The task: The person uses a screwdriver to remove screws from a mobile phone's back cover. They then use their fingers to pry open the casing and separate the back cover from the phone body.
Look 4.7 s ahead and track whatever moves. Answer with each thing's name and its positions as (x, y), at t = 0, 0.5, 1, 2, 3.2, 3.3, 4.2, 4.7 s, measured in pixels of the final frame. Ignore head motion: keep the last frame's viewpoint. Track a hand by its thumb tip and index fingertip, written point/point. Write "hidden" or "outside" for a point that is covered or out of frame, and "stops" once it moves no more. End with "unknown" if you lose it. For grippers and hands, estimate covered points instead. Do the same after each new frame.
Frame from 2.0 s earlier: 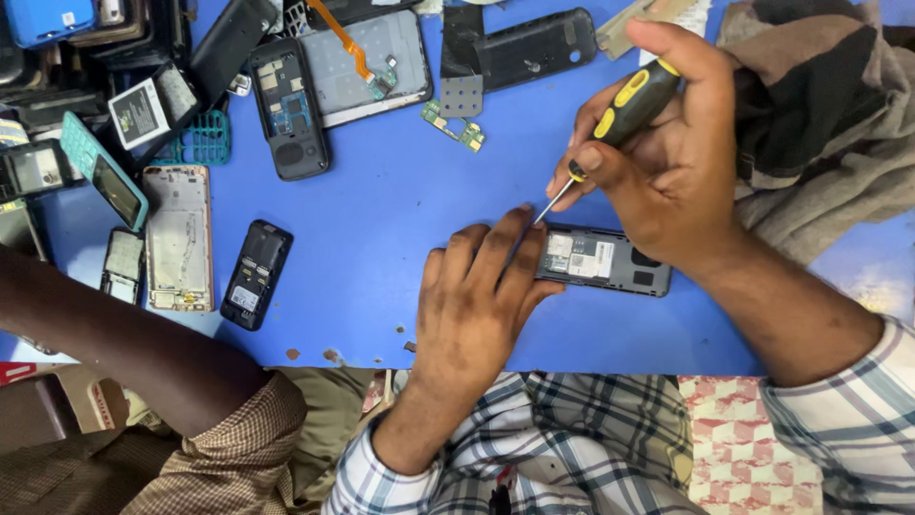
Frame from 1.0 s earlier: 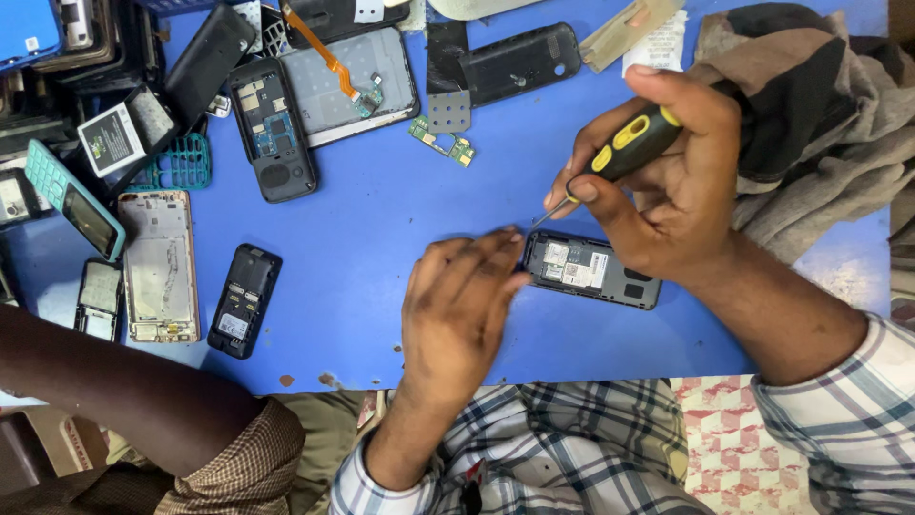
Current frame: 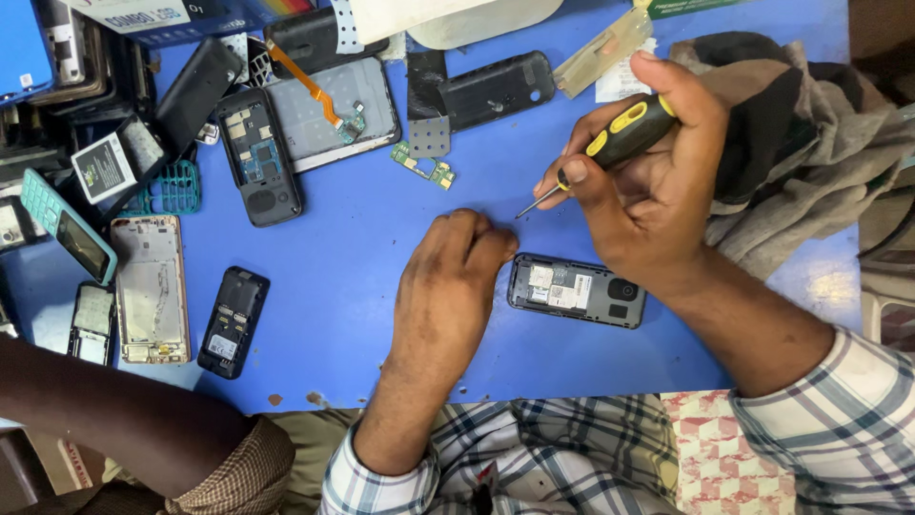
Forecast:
left hand: (504, 257)/(507, 241) (508, 256)/(503, 250) (517, 256)/(492, 250) (525, 259)/(516, 246) (493, 253)/(513, 236) (496, 251)/(509, 239) (508, 265)/(518, 235) (514, 273)/(528, 233)
right hand: (568, 163)/(641, 67) (569, 161)/(638, 71) (564, 160)/(630, 64) (565, 162)/(632, 66) (568, 158)/(633, 58) (566, 158)/(631, 59) (563, 157)/(628, 57) (559, 159)/(621, 57)

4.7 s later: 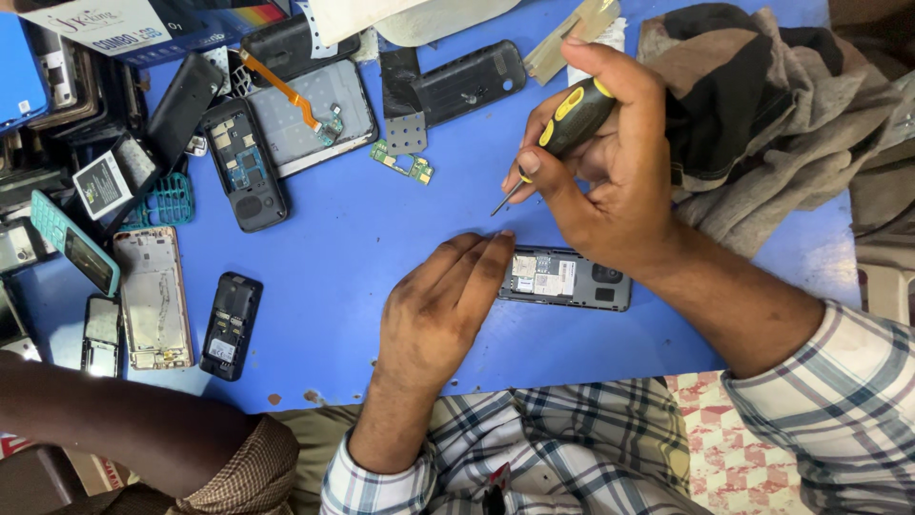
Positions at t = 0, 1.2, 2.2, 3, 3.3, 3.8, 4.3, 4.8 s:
left hand: (493, 271)/(502, 231) (498, 272)/(508, 231) (504, 251)/(481, 259) (515, 243)/(481, 260) (509, 245)/(482, 260) (501, 241)/(484, 250) (506, 240)/(482, 251) (498, 248)/(488, 244)
right hand: (522, 155)/(571, 50) (517, 165)/(561, 73) (520, 164)/(562, 64) (513, 163)/(563, 71) stops

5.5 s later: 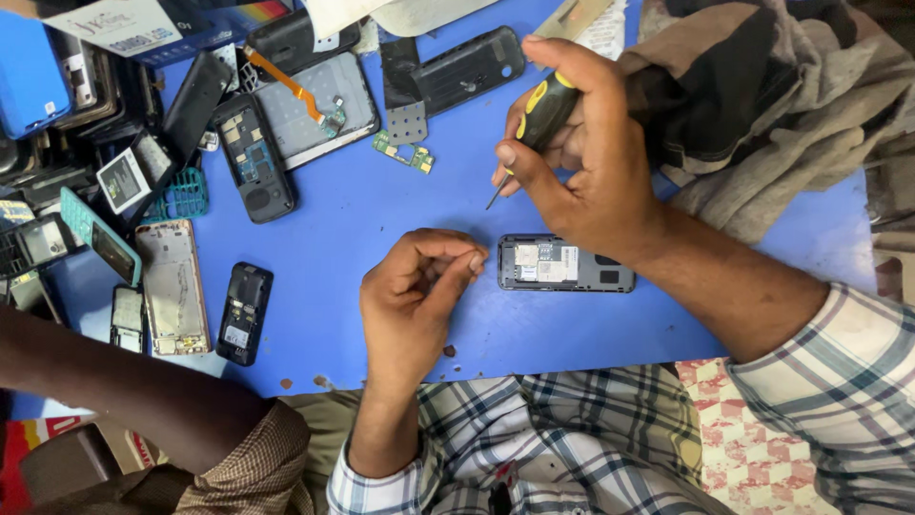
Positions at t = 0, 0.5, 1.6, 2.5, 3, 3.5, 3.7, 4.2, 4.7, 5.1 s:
black and yellow screwdriver: (538, 126) (539, 128) (593, 93) (582, 98) stops
left hand: (472, 255)/(470, 248) (481, 267)/(480, 256) (443, 216)/(438, 197) (455, 171)/(446, 174) (468, 252)/(461, 250) (471, 286)/(473, 282) (470, 283)/(469, 275) (465, 259)/(475, 250) (479, 243)/(498, 231) (475, 245)/(500, 233)
right hand: (500, 153)/(539, 63) (503, 155)/(541, 66) (547, 105)/(627, 21) (541, 104)/(616, 22) (538, 106)/(613, 35) stops

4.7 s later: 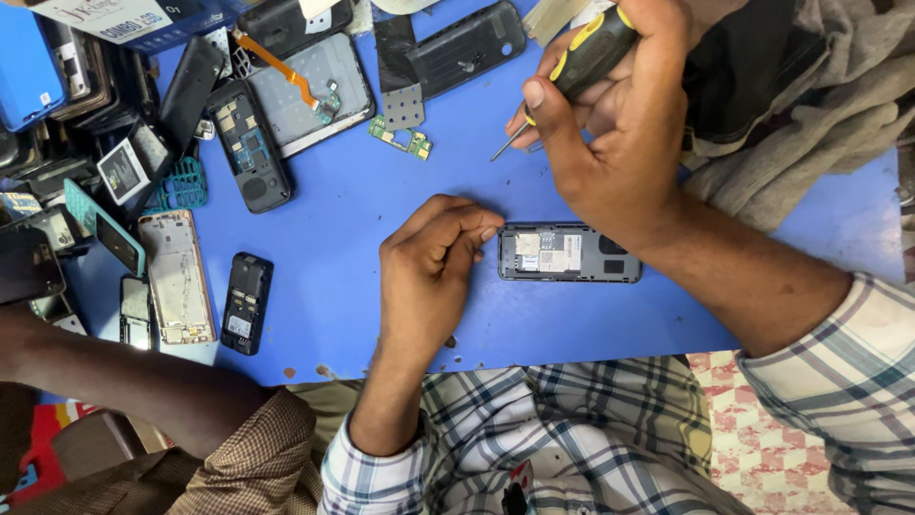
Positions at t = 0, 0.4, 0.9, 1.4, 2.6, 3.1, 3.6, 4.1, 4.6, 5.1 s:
black and yellow screwdriver: (575, 76) (575, 74) (574, 76) (576, 75) (573, 71) (571, 74) (571, 76) (575, 77) (567, 82) (530, 162)
left hand: (474, 231)/(493, 217) (471, 232)/(496, 219) (476, 231)/(498, 219) (479, 238)/(501, 221) (529, 289)/(494, 227) (527, 291)/(493, 226) (528, 293)/(500, 220) (533, 292)/(508, 221) (532, 289)/(495, 215) (524, 290)/(479, 207)
right hand: (531, 83)/(607, 10) (533, 85)/(608, 7) (533, 83)/(603, 2) (532, 82)/outside (528, 82)/outside (531, 83)/(593, 1) (530, 87)/outside (533, 84)/outside (526, 101)/(581, 3) (514, 215)/(521, 88)

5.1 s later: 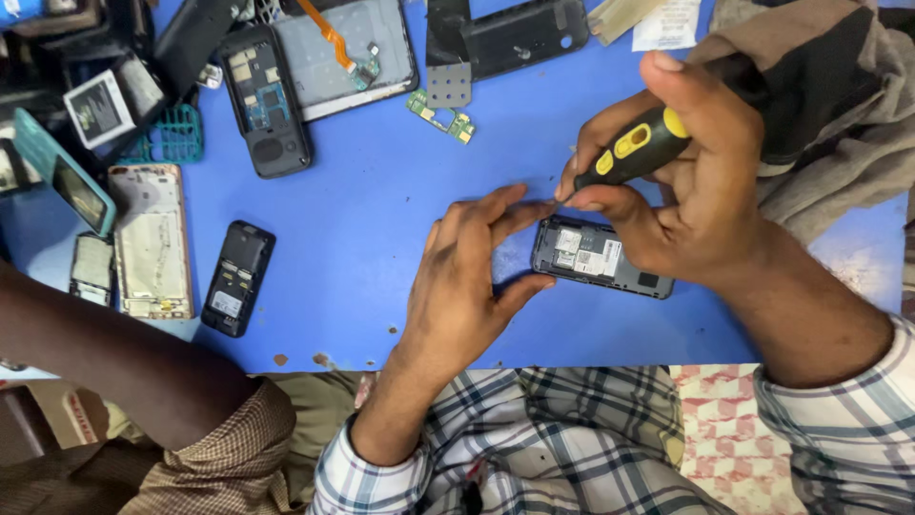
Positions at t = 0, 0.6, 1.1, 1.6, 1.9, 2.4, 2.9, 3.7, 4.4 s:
black and yellow screwdriver: (623, 157) (600, 159) (599, 159) (595, 161) (590, 166) (579, 184) (561, 206) (560, 185) (571, 180)
left hand: (548, 287)/(520, 196) (549, 286)/(510, 172) stops
right hand: (578, 210)/(651, 73) (569, 215)/(618, 76) (568, 215)/(616, 81) (564, 216)/(611, 84) (561, 217)/(592, 91) (550, 225)/(556, 124) (549, 227)/(530, 180) (544, 224)/(532, 178) (545, 229)/(559, 120)

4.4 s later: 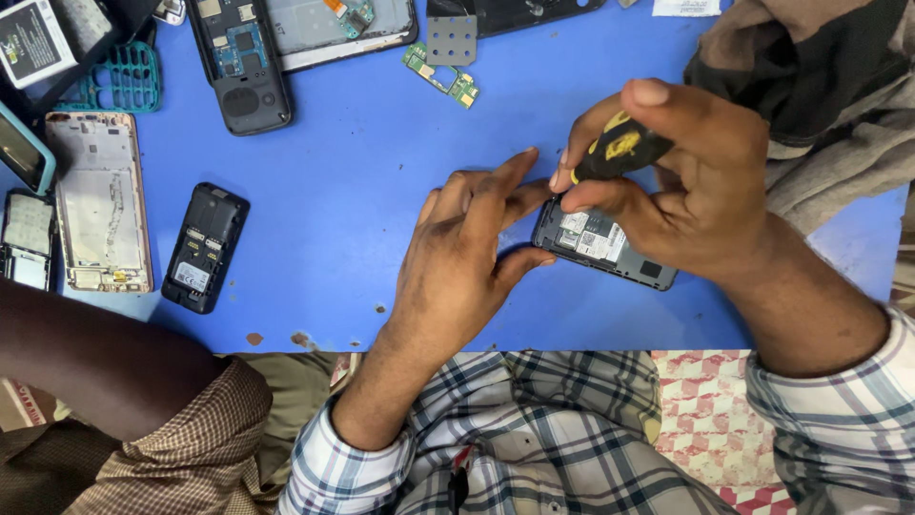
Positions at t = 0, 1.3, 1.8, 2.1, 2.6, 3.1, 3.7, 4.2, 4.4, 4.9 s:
black and yellow screwdriver: (610, 154) (593, 171) (583, 185) (586, 175) (593, 160) (589, 162) (620, 144) (627, 140) (621, 145) (604, 156)
left hand: (552, 264)/(528, 150) (554, 263)/(529, 150) (552, 263)/(528, 153) (552, 266)/(537, 167) stops
right hand: (567, 208)/(617, 81) (553, 212)/(572, 122) (552, 210)/(559, 149) (554, 215)/(563, 146) (568, 199)/(572, 115) (563, 201)/(570, 129) (574, 208)/(638, 66) (591, 195)/(654, 63) (589, 202)/(634, 76) (571, 212)/(602, 95)

